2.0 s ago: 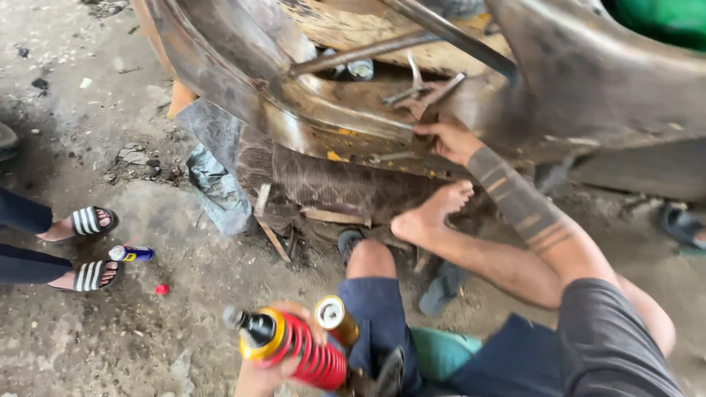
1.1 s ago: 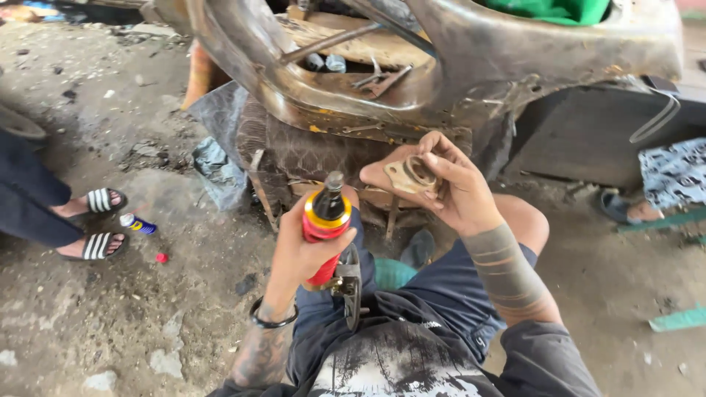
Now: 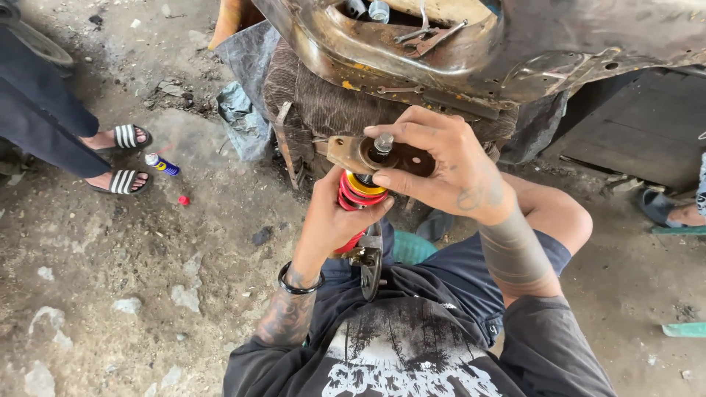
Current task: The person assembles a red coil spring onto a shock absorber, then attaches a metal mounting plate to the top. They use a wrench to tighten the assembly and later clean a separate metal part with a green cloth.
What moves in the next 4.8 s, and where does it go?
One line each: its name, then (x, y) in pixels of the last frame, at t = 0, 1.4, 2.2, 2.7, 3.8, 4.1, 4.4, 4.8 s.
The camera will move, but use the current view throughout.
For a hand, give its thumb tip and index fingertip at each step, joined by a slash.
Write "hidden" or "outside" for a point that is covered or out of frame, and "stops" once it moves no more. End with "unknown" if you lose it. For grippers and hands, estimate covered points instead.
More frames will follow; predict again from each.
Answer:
shock absorber with red coil spring: (359, 204) (364, 231) (368, 230) (357, 224) (365, 224) (366, 221) (355, 217) (354, 220)
rusty metal mounting plate: (381, 157) (389, 197) (390, 200) (366, 178) (377, 179) (375, 172) (356, 166) (357, 174)
left hand: (391, 203)/(376, 169) (376, 223)/(366, 165) (383, 218)/(375, 174) (360, 196)/(346, 156) (375, 194)/(353, 156) (373, 188)/(355, 151) (354, 183)/(340, 146) (346, 193)/(321, 144)
right hand: (373, 179)/(372, 138) (382, 232)/(379, 167) (414, 231)/(417, 185) (408, 186)/(386, 151) (415, 179)/(419, 157) (416, 208)/(412, 171) (386, 196)/(383, 170) (390, 189)/(382, 179)

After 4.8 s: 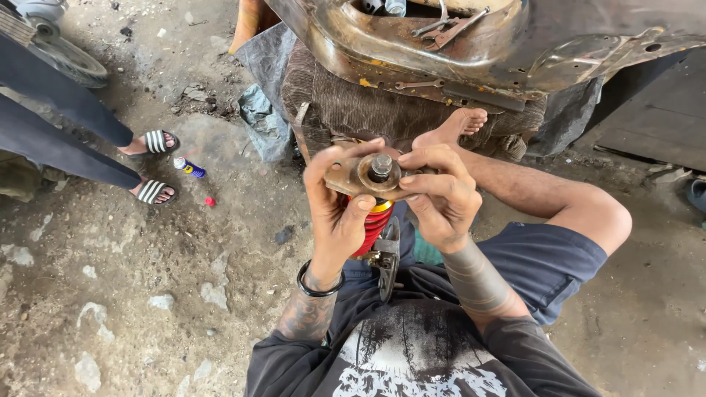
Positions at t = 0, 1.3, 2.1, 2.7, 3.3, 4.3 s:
shock absorber with red coil spring: (373, 224) (380, 218) (377, 204) (369, 194) (401, 189) (381, 173)
rusty metal mounting plate: (375, 178) (386, 170) (385, 152) (372, 133) (399, 140) (416, 88)
left hand: (364, 197)/(337, 147) (374, 188)/(353, 160) (381, 171)/(355, 145) (372, 150)/(348, 126) (391, 158)/(362, 135) (416, 102)/(386, 81)
right hand: (409, 191)/(401, 181) (411, 195)/(419, 172) (414, 179)/(419, 153) (400, 159)/(401, 136) (422, 222)/(424, 176) (387, 273)/(399, 222)

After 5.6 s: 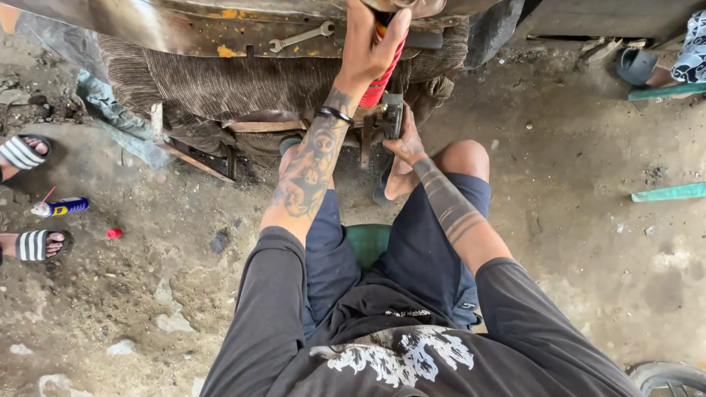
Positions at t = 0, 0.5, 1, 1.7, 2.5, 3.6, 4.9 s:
shock absorber with red coil spring: (382, 72) (377, 73) (375, 63) (358, 44) (365, 39) (354, 44) (355, 45)
rusty metal mounting plate: (403, 6) (397, 1) outside outside outside outside outside
left hand: (407, 10)/(405, 26) (405, 14)/outside (390, 16)/outside (346, 10)/outside (354, 9)/outside (345, 5)/outside (346, 5)/outside
right hand: (384, 139)/(399, 98) (379, 149)/(404, 93) outside (382, 10)/outside (411, 6)/outside (402, 17)/outside (401, 18)/outside

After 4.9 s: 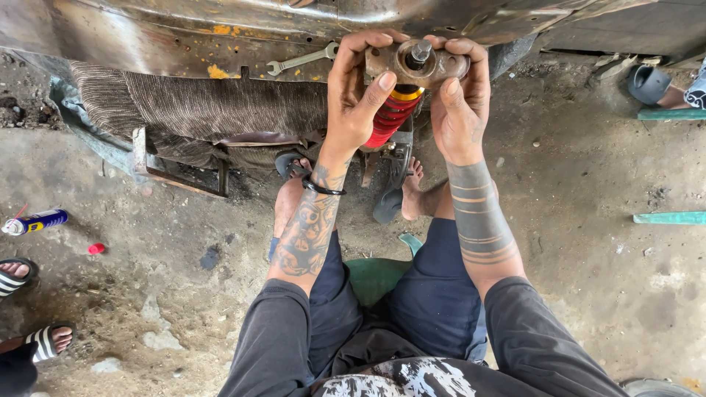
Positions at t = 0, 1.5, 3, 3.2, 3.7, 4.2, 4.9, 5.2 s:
shock absorber with red coil spring: (394, 114) (395, 92) (396, 102) stops
left hand: (390, 74)/(388, 44) (418, 89)/(389, 41) (383, 74)/(383, 38) stops
right hand: (453, 86)/(452, 50) (464, 73)/(446, 37) (451, 76)/(435, 39) (453, 75)/(436, 38) stops

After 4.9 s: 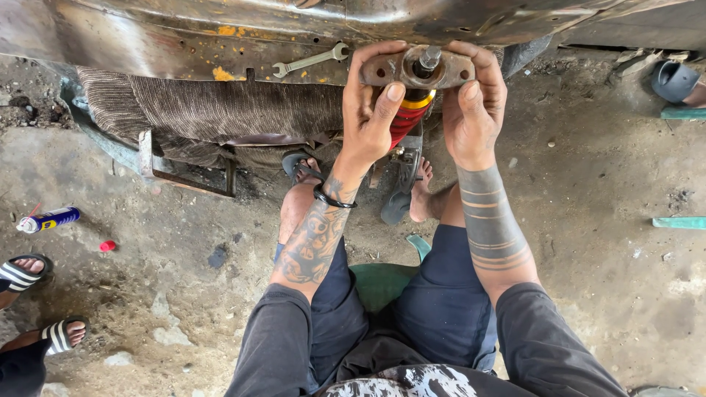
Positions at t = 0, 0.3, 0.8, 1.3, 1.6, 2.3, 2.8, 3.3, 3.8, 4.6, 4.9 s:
shock absorber with red coil spring: (410, 114) (410, 114) (411, 114) (413, 129) (410, 151) (440, 177) (422, 159) (410, 145) (418, 142) (426, 145) (427, 146)
rusty metal mounting plate: (419, 68) (419, 69) (419, 69) (416, 72) (414, 91) (444, 122) (414, 97) (415, 77) (428, 77) (430, 84) (430, 84)
left hand: (397, 86)/(400, 48) (398, 87)/(400, 49) (398, 89)/(399, 48) (394, 84)/(400, 50) (394, 93)/(403, 67) (427, 130)/(439, 98) (399, 112)/(408, 81) (397, 88)/(400, 50) (407, 89)/(413, 49) (419, 95)/(427, 55) (414, 97)/(421, 56)
right hand: (472, 89)/(454, 47) (472, 90)/(454, 47) (471, 91)/(454, 48) (466, 87)/(451, 45) (468, 109)/(453, 68) (489, 135)/(484, 97) (456, 106)/(451, 65) (456, 91)/(448, 53) (474, 95)/(469, 56) (473, 100)/(468, 57) (479, 98)/(474, 56)

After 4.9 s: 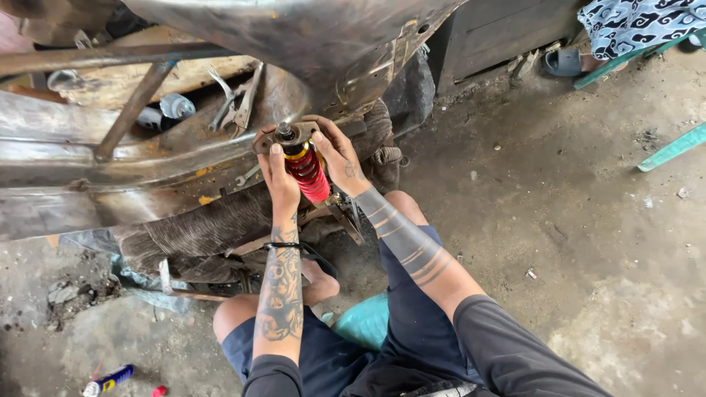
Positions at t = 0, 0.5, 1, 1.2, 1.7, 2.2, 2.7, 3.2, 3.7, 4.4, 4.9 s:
shock absorber with red coil spring: (306, 172) (300, 174) (306, 177) (304, 178) (304, 181) (302, 192) (308, 193) (299, 198) (297, 196) (283, 192) (291, 187)
rusty metal mounting plate: (285, 138) (284, 143) (296, 144) (293, 144) (293, 148) (287, 153) (297, 152) (280, 162) (278, 161) (279, 175) (289, 169)
left hand: (278, 148)/(276, 127) (273, 156)/(274, 137) (285, 156)/(288, 136) (284, 156)/(285, 134) (284, 159)/(285, 138) (281, 169)/(275, 146) (290, 162)/(289, 142) (270, 175)/(270, 151) (275, 174)/(270, 151) (269, 184)/(271, 166) (283, 180)/(283, 159)
right hand: (311, 132)/(300, 114) (307, 140)/(295, 121) (323, 140)/(310, 122) (323, 139)/(310, 123) (324, 143)/(309, 126) (313, 149)/(301, 133) (303, 170)/(298, 145) (280, 180)/(273, 152) (281, 176)/(275, 144) (285, 187)/(286, 158) (292, 181)/(297, 154)

